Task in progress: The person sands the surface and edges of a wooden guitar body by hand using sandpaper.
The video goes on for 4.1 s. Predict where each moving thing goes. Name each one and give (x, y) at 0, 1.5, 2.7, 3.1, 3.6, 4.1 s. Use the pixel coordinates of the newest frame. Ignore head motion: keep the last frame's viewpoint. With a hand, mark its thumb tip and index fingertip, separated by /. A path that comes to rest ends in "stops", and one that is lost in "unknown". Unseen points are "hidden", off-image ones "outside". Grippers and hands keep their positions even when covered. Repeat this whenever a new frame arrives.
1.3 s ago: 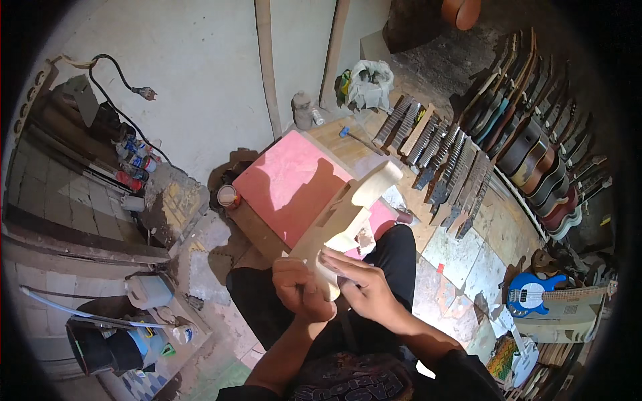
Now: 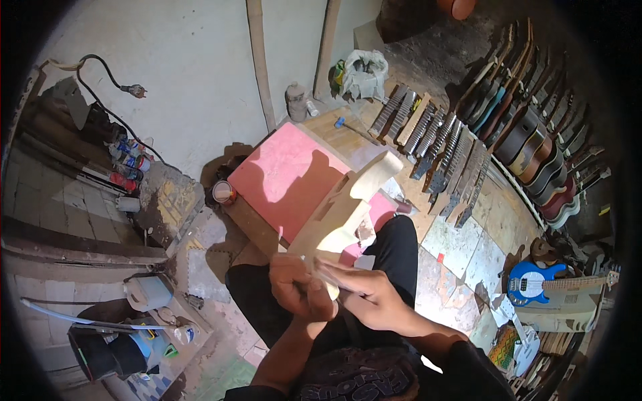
unfinished wooden guitar body: (336, 216) (340, 217) (353, 206) (352, 215) stops
folded piece of sandpaper: (327, 273) (339, 286) (349, 283) (340, 292) (342, 274) (325, 259)
left hand: (317, 280)/(304, 274) (320, 285)/(307, 278) (307, 261)/(303, 252) (309, 267)/(305, 256) stops
right hand: (349, 294)/(321, 269) (351, 302)/(326, 278) (368, 295)/(343, 247) (353, 298)/(323, 251) (360, 285)/(327, 245) (350, 278)/(326, 250)

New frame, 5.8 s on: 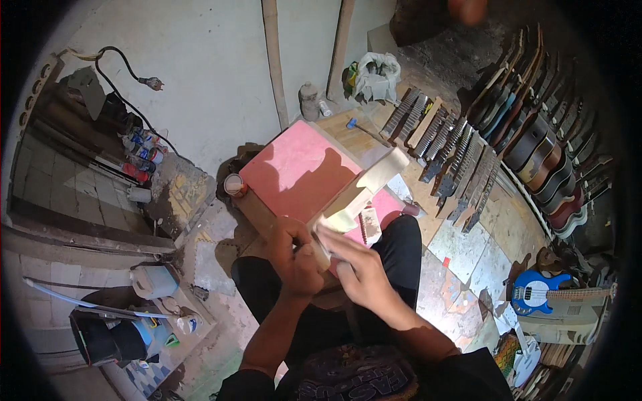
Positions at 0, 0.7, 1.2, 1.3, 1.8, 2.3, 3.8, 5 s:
unfinished wooden guitar body: (354, 203) (348, 200) (349, 198) (355, 195) (357, 195) (357, 192) (332, 177) (339, 171)
folded piece of sandpaper: (323, 246) (329, 250) (329, 247) (324, 231) (326, 234) (325, 234) (340, 221) (324, 221)
left hand: (307, 245)/(302, 240) (298, 232)/(294, 229) (296, 233)/(295, 229) (308, 235)/(306, 229) (301, 235)/(300, 228) (297, 230)/(297, 224) (277, 161)/(288, 169) (292, 185)/(297, 191)
right hand: (346, 264)/(323, 234) (342, 269)/(323, 238) (344, 266)/(324, 235) (342, 253)/(322, 221) (339, 251)/(320, 222) (338, 249)/(320, 218) (341, 236)/(331, 198) (330, 239)/(329, 190)

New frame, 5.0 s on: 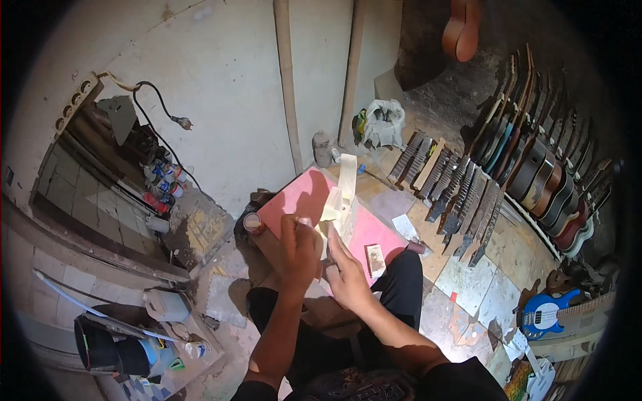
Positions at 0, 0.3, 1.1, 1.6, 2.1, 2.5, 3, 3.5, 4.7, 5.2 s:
unfinished wooden guitar body: (339, 211) (343, 214) (339, 226) (340, 225) (345, 215) (328, 227) (334, 235) stops
folded piece of sandpaper: (328, 251) (333, 252) (312, 246) (311, 245) (324, 227) (381, 203) (386, 202) (388, 202) stops
left hand: (303, 221)/(306, 226) (302, 226)/(306, 228) (291, 226)/(306, 231) (286, 228)/(300, 225) (302, 230)/(297, 219) (282, 199)/(275, 198) (308, 216)/(276, 208) (293, 212)/(271, 200) (285, 217)/(277, 203) (282, 217)/(275, 203)
right hand: (333, 266)/(331, 225) (339, 267)/(327, 232) (346, 268)/(318, 235) (347, 267)/(317, 237) (341, 246)/(326, 224) (381, 222)/(375, 196) (382, 206)/(385, 197) (388, 205)/(388, 197) (392, 209)/(392, 199) (391, 210)/(391, 200)

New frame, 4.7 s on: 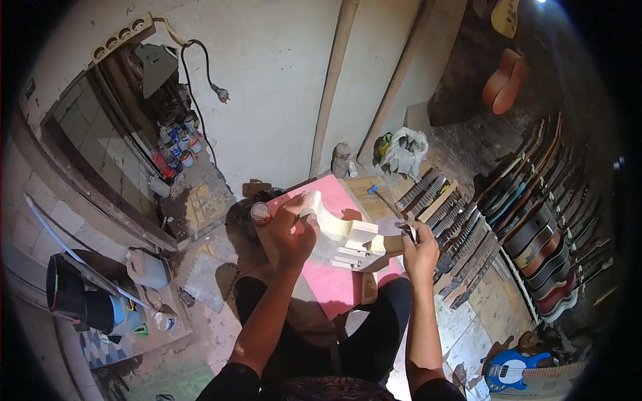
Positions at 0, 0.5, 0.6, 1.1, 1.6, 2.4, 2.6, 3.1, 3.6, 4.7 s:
unfinished wooden guitar body: (349, 244) (350, 243) (350, 243) (351, 244) (352, 245) (367, 230) (360, 227) stops
folded piece of sandpaper: (408, 232) (408, 232) (407, 232) (408, 233) (408, 233) (349, 253) (344, 260) (347, 260) (354, 263) (347, 263)
left hand: (308, 215)/(305, 199) (306, 214)/(303, 198) (306, 214)/(304, 198) (305, 217)/(305, 201) (310, 215)/(305, 200) (344, 259)/(328, 234) (344, 264)/(319, 239) (344, 264)/(326, 239) (344, 272)/(330, 247) (347, 223)/(332, 220)
right hand: (408, 234)/(410, 225) (407, 235)/(409, 226) (407, 235)/(409, 225) (407, 237)/(410, 227) (408, 238)/(410, 228) (348, 268)/(350, 231) (343, 276)/(347, 234) (352, 283)/(346, 239) (370, 284)/(348, 248) (347, 263)/(338, 234)

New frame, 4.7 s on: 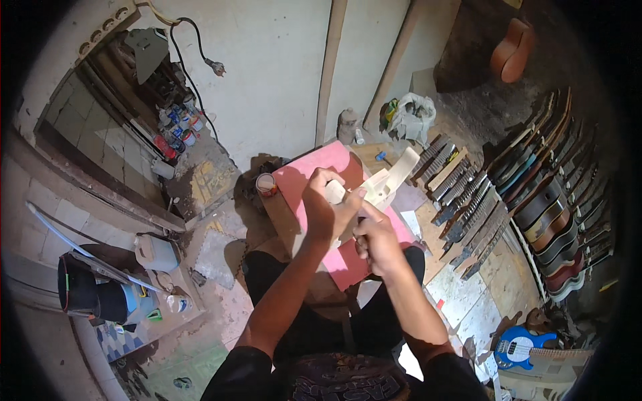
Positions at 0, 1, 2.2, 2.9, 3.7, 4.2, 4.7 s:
unfinished wooden guitar body: (368, 195) (342, 200) (346, 195) (376, 222) (377, 245) (380, 251) (379, 251)
folded piece of sandpaper: (358, 231) (353, 167) (371, 159) (401, 210) (416, 252) stops
left hand: (357, 187)/(341, 184) (319, 164)/(297, 163) (321, 149)/(311, 129) (360, 249)/(346, 217) (331, 346)/(388, 280) (340, 253)/(339, 243) (349, 282)/(345, 251)
right hand: (358, 230)/(348, 200) (347, 166)/(361, 166) (365, 159)/(370, 156) (392, 204)/(394, 203) (424, 253)/(419, 248) stops

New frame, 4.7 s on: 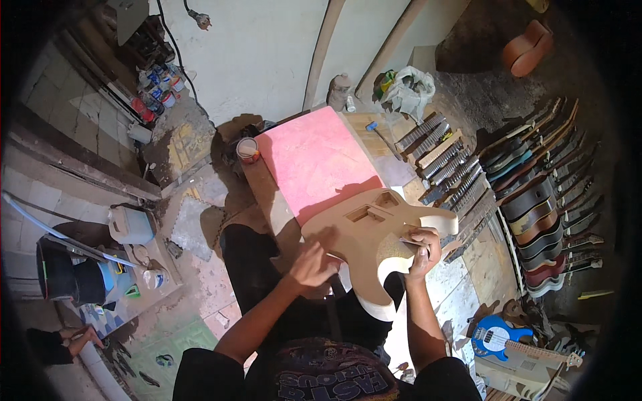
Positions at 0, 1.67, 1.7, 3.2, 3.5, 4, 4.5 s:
unfinished wooden guitar body: (371, 236) (369, 231) (370, 229) (365, 196) stops
folded piece of sandpaper: (413, 244) (406, 232) (407, 231) (384, 170) (384, 168) (382, 166) (379, 164)
left hand: (335, 265)/(333, 232) (330, 257)/(317, 229) (327, 254)/(312, 228) (344, 220)/(329, 187) (348, 214)/(332, 182) (342, 196)/(332, 177) (331, 181)/(339, 189)
right hand: (423, 248)/(415, 237) (418, 237)/(410, 226) (417, 236)/(409, 224) (386, 168)/(383, 166) (386, 167)/(382, 164) (384, 164)/(381, 162) (380, 166)/(377, 161)

